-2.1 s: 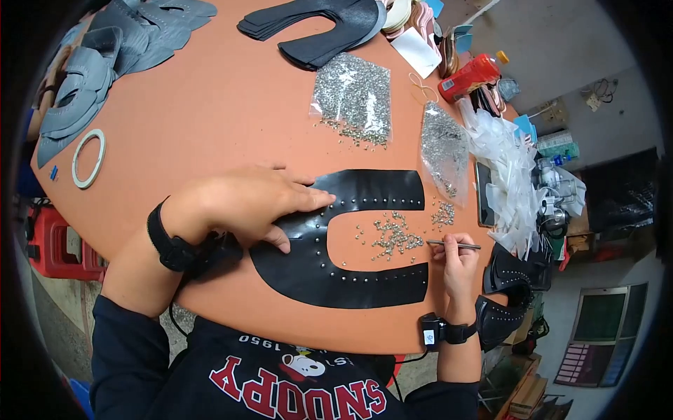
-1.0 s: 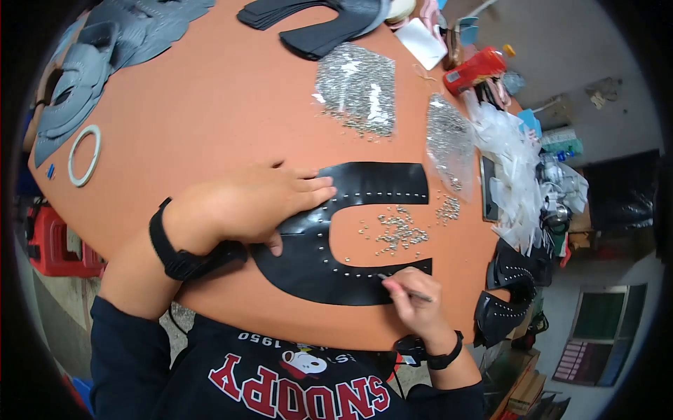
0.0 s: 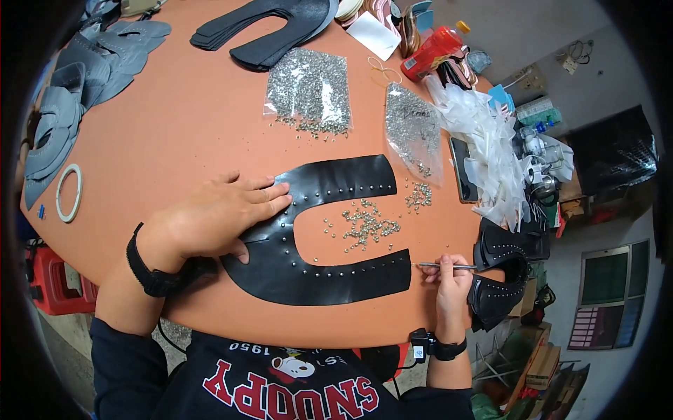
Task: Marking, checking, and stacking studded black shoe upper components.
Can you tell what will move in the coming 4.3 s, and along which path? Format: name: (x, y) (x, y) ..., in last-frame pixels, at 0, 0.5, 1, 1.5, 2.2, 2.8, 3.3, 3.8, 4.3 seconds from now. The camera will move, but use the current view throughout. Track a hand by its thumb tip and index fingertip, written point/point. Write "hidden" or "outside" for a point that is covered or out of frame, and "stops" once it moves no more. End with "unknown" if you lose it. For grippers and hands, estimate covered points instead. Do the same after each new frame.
thin metal stud-setting tool: (447, 266) (440, 260) (450, 213) (450, 220) (400, 270) (460, 255) (449, 204) (451, 201) (456, 212)
right hand: (445, 255)/(439, 262) (439, 253)/(428, 258) (447, 200)/(440, 207) (450, 211)/(442, 216) (383, 269)/(382, 273) (470, 244)/(461, 249) (444, 193)/(440, 201) (447, 189)/(442, 197) (456, 201)/(449, 208)

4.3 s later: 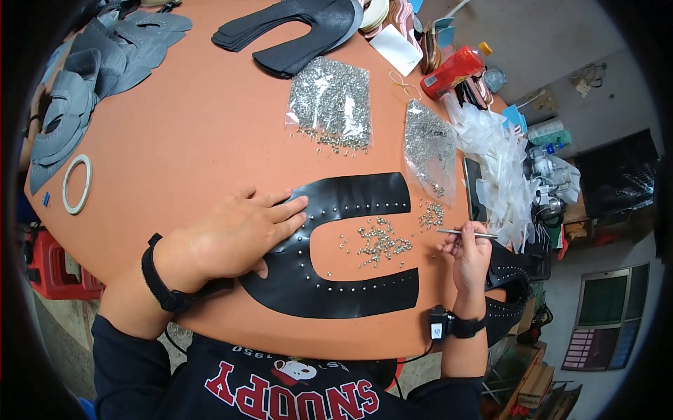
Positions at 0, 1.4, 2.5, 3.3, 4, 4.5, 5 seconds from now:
thin metal stud-setting tool: (467, 233) (429, 285) (458, 255) hidden (425, 278) (440, 275) (429, 274)
right hand: (468, 222)/(461, 229) (431, 276)/(420, 283) (451, 245)/(447, 254) unknown

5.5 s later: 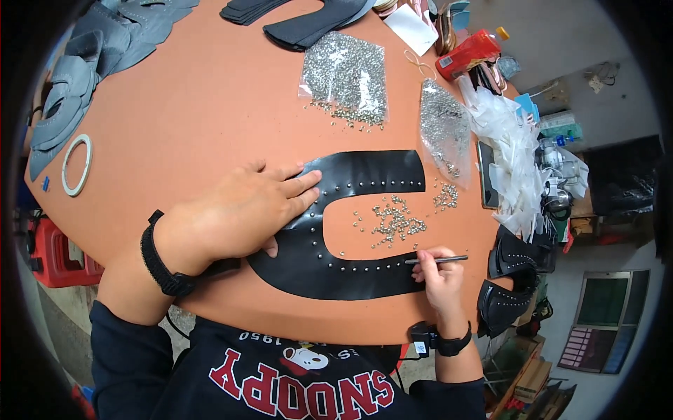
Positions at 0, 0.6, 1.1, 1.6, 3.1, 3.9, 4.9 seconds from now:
thin metal stud-setting tool: (436, 259) (455, 253) (446, 247) (454, 252) (476, 252) (437, 289) (427, 289)
right hand: (421, 252)/(418, 258) (458, 241)/(448, 251) (437, 236)/(431, 244) (447, 242)/(440, 249) (483, 243)/(472, 246) (426, 289)/(427, 270) (420, 290)/(414, 274)

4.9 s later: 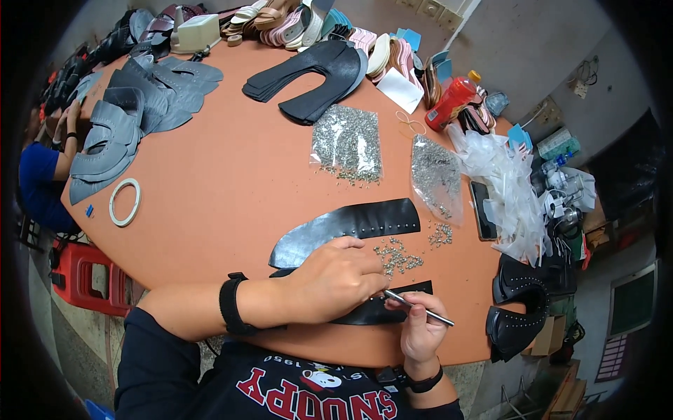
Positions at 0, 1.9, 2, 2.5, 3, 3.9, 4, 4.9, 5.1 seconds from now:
thin metal stud-setting tool: (420, 308) (439, 295) (444, 294) (448, 291) (427, 301) (480, 287) (477, 285) (448, 296) (444, 289)
studded black U-shaped shoe upper: (299, 251) (299, 251) (299, 251) (299, 251) (299, 251) (312, 256) (312, 256) (322, 265) (320, 269)
left hand: (374, 295)/(381, 286) (302, 273)/(311, 241) (302, 274)/(312, 240) (300, 271)/(313, 239) (301, 271)/(313, 239) (302, 270)/(316, 243) (302, 271)/(317, 245) (302, 305)/(337, 290) (299, 304)/(335, 296)
right hand: (413, 308)/(407, 296) (423, 293)/(425, 296) (431, 291)/(429, 297) (441, 287)/(436, 290) (412, 300)/(421, 299) (484, 278)/(473, 280) (482, 277)/(470, 280) (436, 292)/(430, 288) (438, 283)/(431, 285)

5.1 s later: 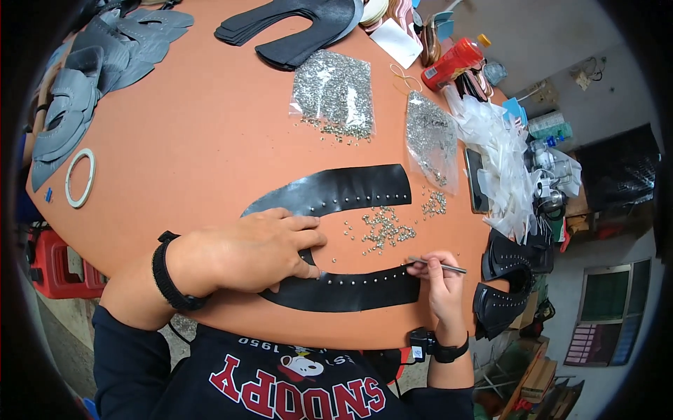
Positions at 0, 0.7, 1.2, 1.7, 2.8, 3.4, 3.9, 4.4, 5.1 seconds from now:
thin metal stud-setting tool: (437, 265) (432, 260) (444, 275) (438, 279) (407, 271) (80, 83) (43, 126) (41, 133) (47, 128)
studded black U-shaped shoe upper: (303, 249) (299, 250) (297, 253) (294, 244) (289, 249) (289, 249) (289, 249) (281, 244) (354, 149)
left hand: (277, 284)/(318, 273) (279, 283)/(315, 276) (279, 268)/(321, 239) (266, 252)/(311, 197) (378, 292)/(385, 266) (74, 98)/(80, 87) (48, 126)/(52, 131) (45, 135)/(48, 137) (51, 133)/(52, 130)
right hand: (431, 257)/(422, 259) (424, 254)/(417, 262) (438, 269)/(430, 273) (427, 274)/(421, 276) (407, 268)/(411, 250) (384, 266)/(386, 234) (345, 297)/(349, 272) (277, 247)/(256, 210) (412, 144)/(421, 129)

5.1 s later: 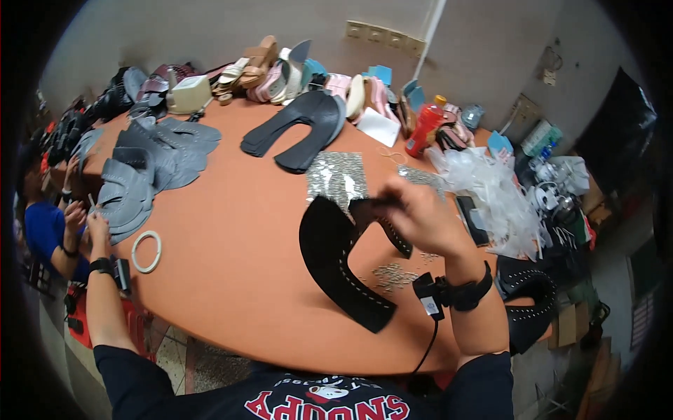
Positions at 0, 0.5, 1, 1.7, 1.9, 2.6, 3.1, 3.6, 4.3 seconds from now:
studded black U-shaped shoe upper: (342, 224) (514, 196) (544, 300) (571, 263) (539, 287) (536, 292) stops
stack of plain black shoe uppers: (317, 113) (317, 113) (317, 113) (317, 113) (310, 114) (314, 117) (299, 122) (279, 154) (302, 117)
left hand: (97, 210)/(98, 208) (120, 197)/(121, 192) (168, 237)/(169, 223) (306, 172)/(289, 151) (306, 176)/(285, 153) (302, 160)/(295, 146) (295, 137)/(285, 127) (271, 169)/(264, 146) (235, 197)/(237, 116)
right hand: (381, 211)/(384, 200) (516, 194)/(524, 186) (558, 296)/(560, 296) (585, 265)/(583, 261) (551, 306)/(552, 303) (562, 297)/(565, 297) (552, 258)/(554, 253) (305, 182)/(312, 141) (282, 127)/(281, 100)

